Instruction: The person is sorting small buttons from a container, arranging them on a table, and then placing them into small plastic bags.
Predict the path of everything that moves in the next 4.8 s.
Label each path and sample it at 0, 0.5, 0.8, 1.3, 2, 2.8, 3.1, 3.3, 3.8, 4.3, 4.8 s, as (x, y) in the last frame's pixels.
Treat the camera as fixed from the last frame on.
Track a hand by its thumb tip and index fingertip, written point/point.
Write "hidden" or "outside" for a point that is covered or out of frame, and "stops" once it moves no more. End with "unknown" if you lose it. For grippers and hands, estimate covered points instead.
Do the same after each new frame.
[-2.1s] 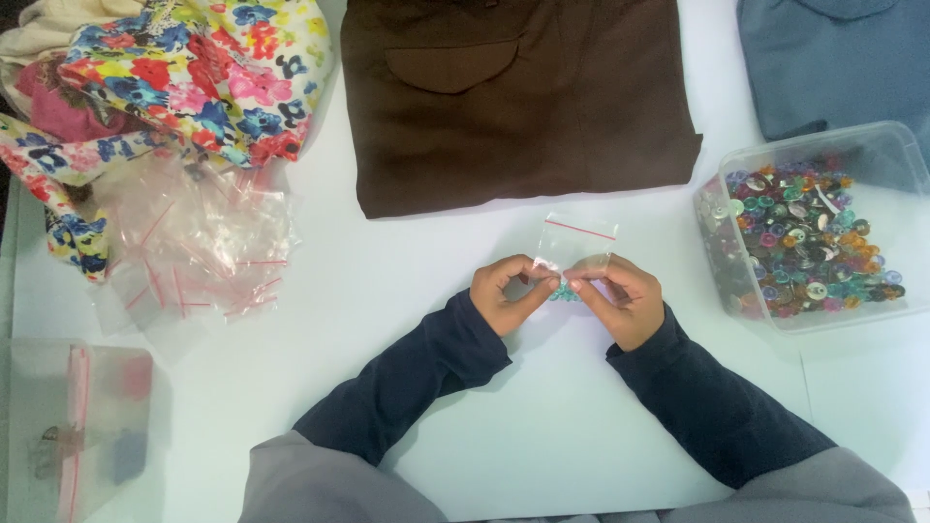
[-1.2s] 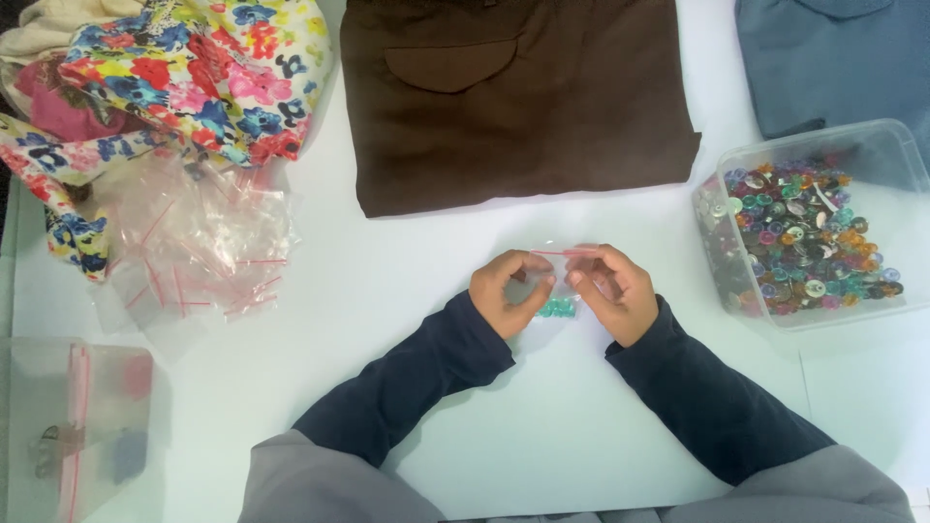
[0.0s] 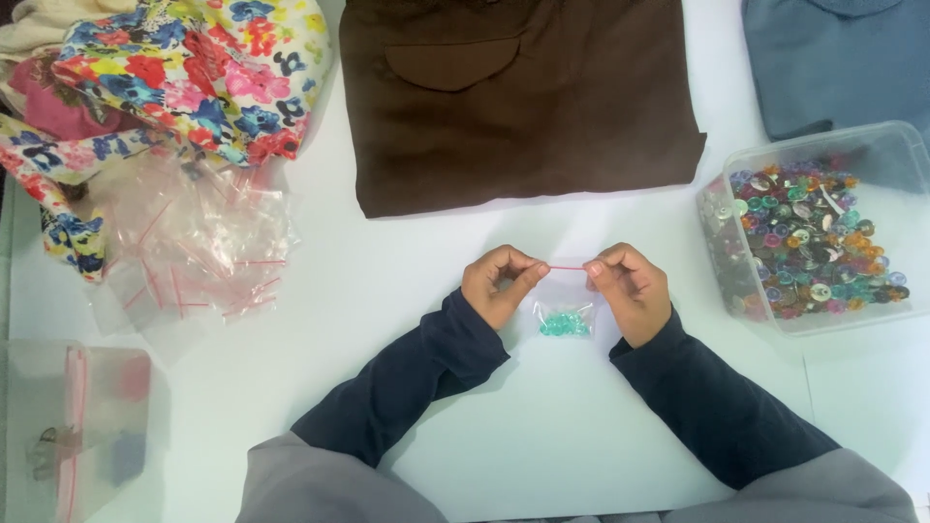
small zip bag of teal buttons: (564, 298) (562, 305) (560, 309) (558, 311) (562, 291) (557, 283) (560, 268) (552, 247) (559, 255) (484, 291) (304, 335)
left hand: (545, 267)/(540, 270) (553, 274)/(550, 269) (558, 285)/(558, 280) (558, 284)/(553, 280) (536, 256)/(535, 268) (551, 272)/(547, 257) (547, 265)/(548, 255) (543, 259)/(544, 242) (550, 282)/(548, 263) (483, 320)/(474, 317) (307, 351)/(305, 344)
right hand: (590, 262)/(592, 277) (572, 279)/(578, 272) (565, 284)/(566, 282) (563, 284)/(566, 281) (595, 259)/(592, 267) (579, 271)/(581, 266) (584, 265)/(585, 249) (566, 280)/(572, 257) (558, 278)/(558, 271) (494, 313)/(492, 312) (317, 347)/(313, 342)

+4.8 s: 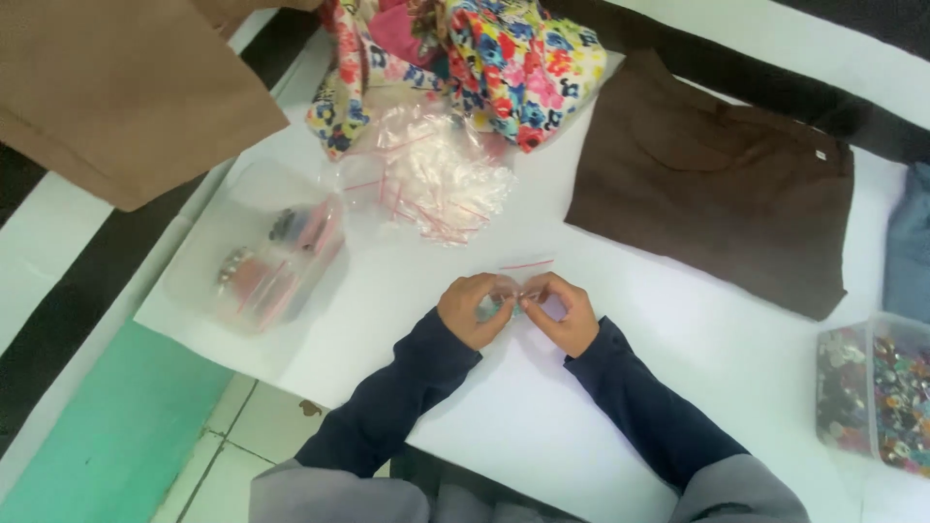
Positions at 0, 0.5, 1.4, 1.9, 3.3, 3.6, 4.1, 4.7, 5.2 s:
small zip bag of teal buttons: (519, 286) (346, 227) (276, 186) (310, 206) (279, 196) (297, 213) stops
left hand: (516, 299)/(516, 293) (304, 254)/(300, 242) (265, 219)/(259, 211) (267, 217)/(263, 210) (243, 207)/(234, 212) (266, 216)/(260, 219) (273, 222)/(265, 223) (283, 234)/(278, 225) (376, 286)/(375, 272)
right hand: (521, 301)/(520, 295) (323, 224)/(312, 211) (286, 172)/(277, 169) (305, 178)/(297, 177) (308, 227)/(307, 226) (294, 201)/(291, 202) (302, 200)/(297, 199) (309, 193)/(291, 181) (378, 271)/(369, 260)

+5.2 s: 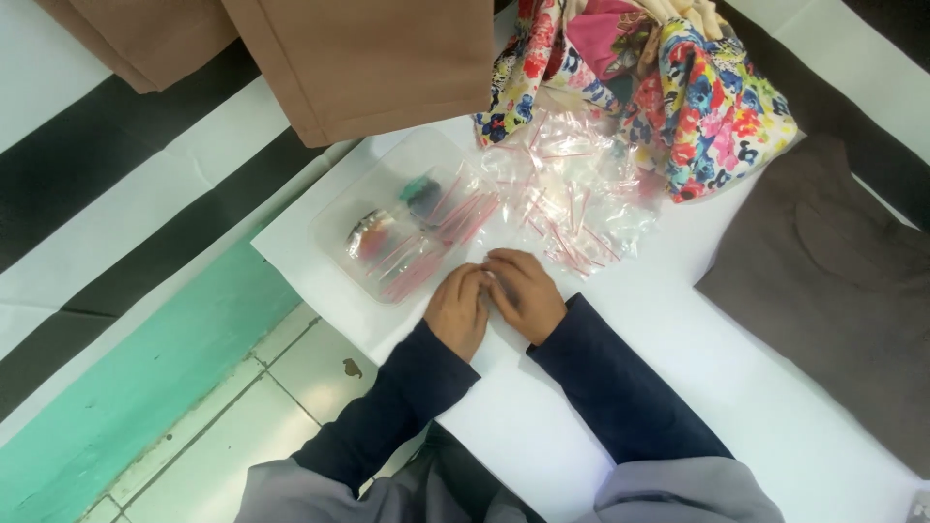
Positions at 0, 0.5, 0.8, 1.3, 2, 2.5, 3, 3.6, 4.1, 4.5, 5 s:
left hand: (479, 294)/(486, 281) (499, 313)/(495, 292) (578, 349)/(581, 321) (723, 436)/(740, 405) outside outside outside outside outside outside outside
right hand: (489, 281)/(484, 267) (506, 308)/(498, 281) (585, 345)/(585, 315) (739, 430)/(751, 403) outside outside outside outside outside outside outside

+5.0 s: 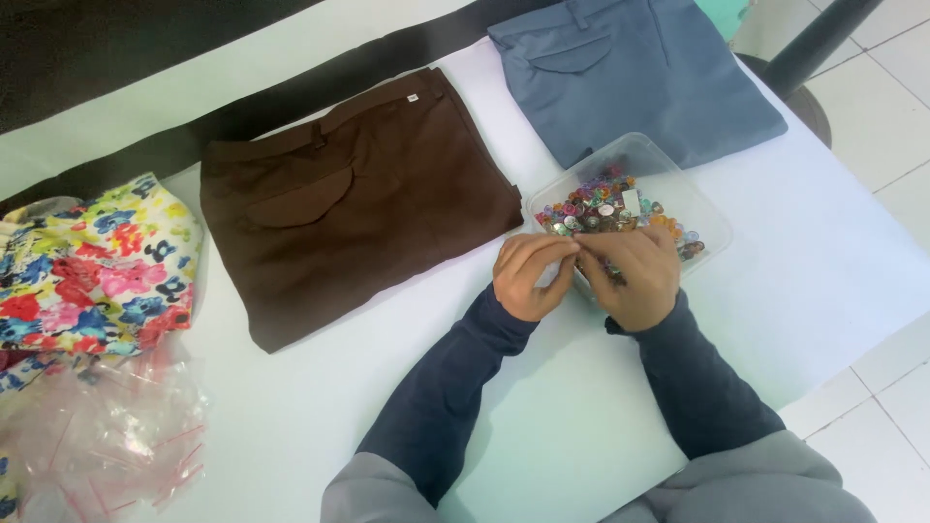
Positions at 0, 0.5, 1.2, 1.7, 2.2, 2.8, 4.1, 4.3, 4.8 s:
small translucent purple button: (577, 243) (487, 303) (470, 290) (470, 289) (470, 289) (470, 289) (470, 289) (467, 291) (469, 299)
left hand: (570, 249)/(578, 245) (480, 312)/(485, 305) (468, 303)/(466, 288) (471, 301)/(470, 287) (602, 268)/(598, 259) (597, 266)/(593, 253) (443, 316)/(436, 290) (452, 309)/(444, 283) (454, 314)/(447, 290)
right hand: (584, 245)/(576, 240) (495, 308)/(491, 301) (478, 298)/(472, 285) (496, 323)/(491, 316) (598, 264)/(591, 236) (596, 265)/(596, 249) (473, 309)/(469, 284) (466, 301)/(463, 283) (467, 305)/(465, 294)

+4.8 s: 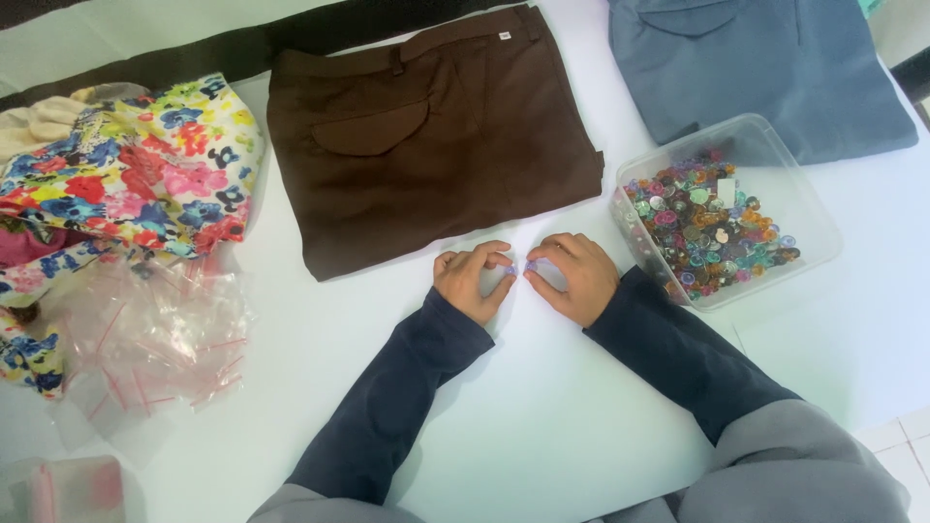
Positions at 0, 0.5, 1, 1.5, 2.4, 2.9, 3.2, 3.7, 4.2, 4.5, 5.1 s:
small translucent purple button: hidden hidden hidden hidden hidden hidden hidden (593, 267) (478, 280) (478, 285) (486, 282)
left hand: (510, 278)/(508, 252) (512, 279)/(506, 253) (629, 291)/(634, 285) (670, 247)/(666, 234) (665, 236)/(668, 221) (683, 233)/(682, 193) (688, 225)/(700, 202) (590, 268)/(598, 259) (474, 287)/(481, 279) (479, 290)/(486, 279) (485, 289)/(491, 280)
right hand: (527, 271)/(528, 259) (532, 271)/(532, 251) (695, 211)/(694, 201) (697, 235)/(690, 209) (689, 245)/(690, 232) (695, 214)/(693, 202) (691, 209)/(678, 224) (586, 279)/(580, 254) (509, 284)/(504, 258) (521, 280)/(517, 261) (526, 274)/(521, 258)

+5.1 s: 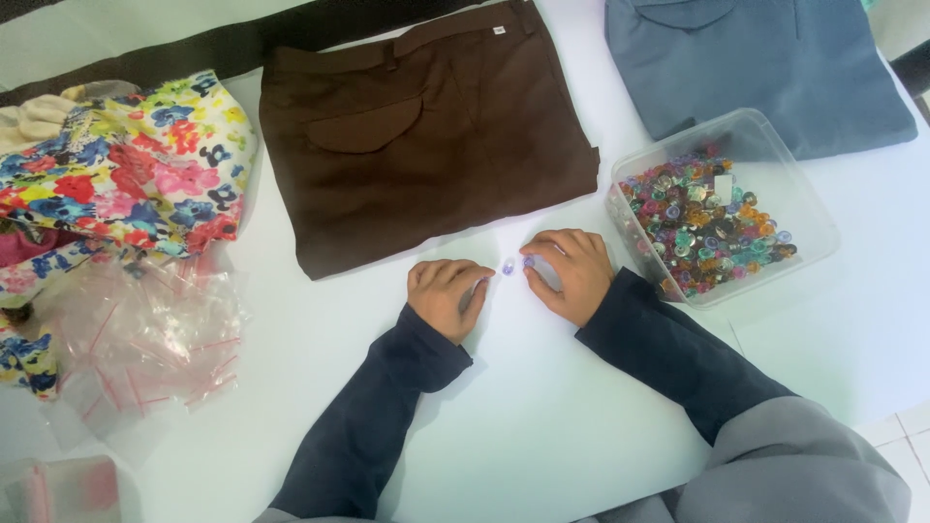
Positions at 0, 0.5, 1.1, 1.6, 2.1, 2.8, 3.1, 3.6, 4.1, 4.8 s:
small translucent purple button: hidden hidden hidden hidden (677, 190) (483, 305) (454, 279) stops
left hand: (483, 284)/(490, 275) (486, 289)/(485, 263) (682, 235)/(696, 199) (645, 218)/(648, 208) (672, 201)/(676, 189) (481, 310)/(486, 303) (450, 284)/(453, 276) (458, 290)/(456, 279) (458, 291)/(454, 275) (459, 288)/(452, 264)
right hand: (524, 269)/(519, 253) (534, 274)/(529, 247) (668, 216)/(672, 194) (669, 206)/(668, 198) (686, 181)/(682, 173) (505, 296)/(498, 294) (516, 260)/(505, 252) (509, 277)/(505, 261) (506, 276)/(502, 265) (552, 269)/(549, 258)

